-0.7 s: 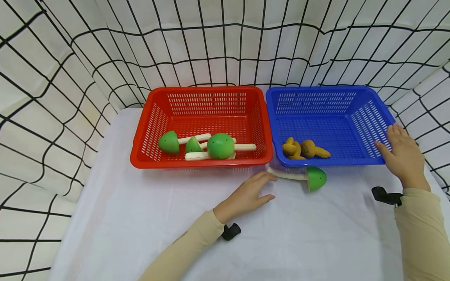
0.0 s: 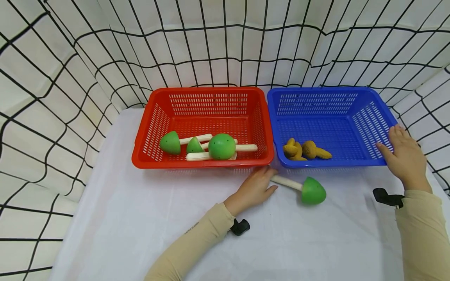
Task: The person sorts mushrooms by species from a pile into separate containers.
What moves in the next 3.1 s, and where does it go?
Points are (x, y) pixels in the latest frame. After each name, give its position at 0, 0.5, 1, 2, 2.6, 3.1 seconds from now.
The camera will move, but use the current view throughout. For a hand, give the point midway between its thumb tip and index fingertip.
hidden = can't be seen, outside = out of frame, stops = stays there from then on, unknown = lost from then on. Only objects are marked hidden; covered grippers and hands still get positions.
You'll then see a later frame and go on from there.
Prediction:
green-capped toy mushroom with long white stem: (302, 188) (293, 207) (294, 208) (296, 207) (277, 163) (246, 135)
left hand: (268, 180) (264, 185) (266, 187) (271, 190) (246, 156) (214, 133)

